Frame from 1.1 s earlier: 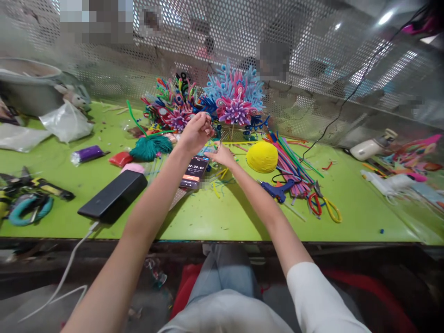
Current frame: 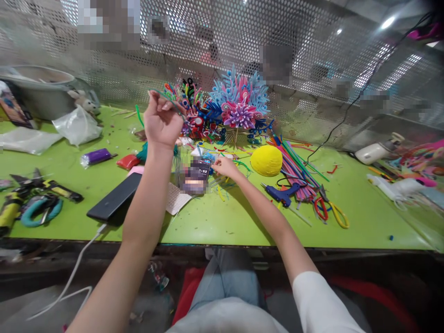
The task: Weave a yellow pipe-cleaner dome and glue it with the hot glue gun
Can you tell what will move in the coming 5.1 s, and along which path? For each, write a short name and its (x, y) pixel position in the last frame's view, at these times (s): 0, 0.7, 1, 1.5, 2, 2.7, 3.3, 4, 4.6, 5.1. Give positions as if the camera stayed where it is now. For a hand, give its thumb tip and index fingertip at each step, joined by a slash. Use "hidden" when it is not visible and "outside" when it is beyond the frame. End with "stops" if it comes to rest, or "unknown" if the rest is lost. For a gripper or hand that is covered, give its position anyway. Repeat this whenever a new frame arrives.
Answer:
light blue pipe cleaner: (209, 157) (201, 149) (202, 146) (204, 137) (205, 131) (206, 117) (222, 102) (237, 147) (238, 160) (241, 144)
left hand: (151, 85)/(168, 95) (154, 95)/(161, 101) (182, 113)/(185, 119) (185, 120)/(188, 125) (185, 123)/(183, 119) (191, 130)/(188, 121) (195, 131)/(195, 124) (235, 137)/(235, 135) (233, 138)/(232, 129) (233, 137)/(236, 134)
right hand: (212, 166)/(212, 167) (201, 146)/(200, 148) (205, 139)/(203, 141) (208, 129)/(205, 130) (206, 121)/(204, 123) (209, 90)/(208, 97) (218, 78)/(215, 87) (235, 144)/(234, 138) (241, 139)/(241, 142) (230, 147)/(231, 144)

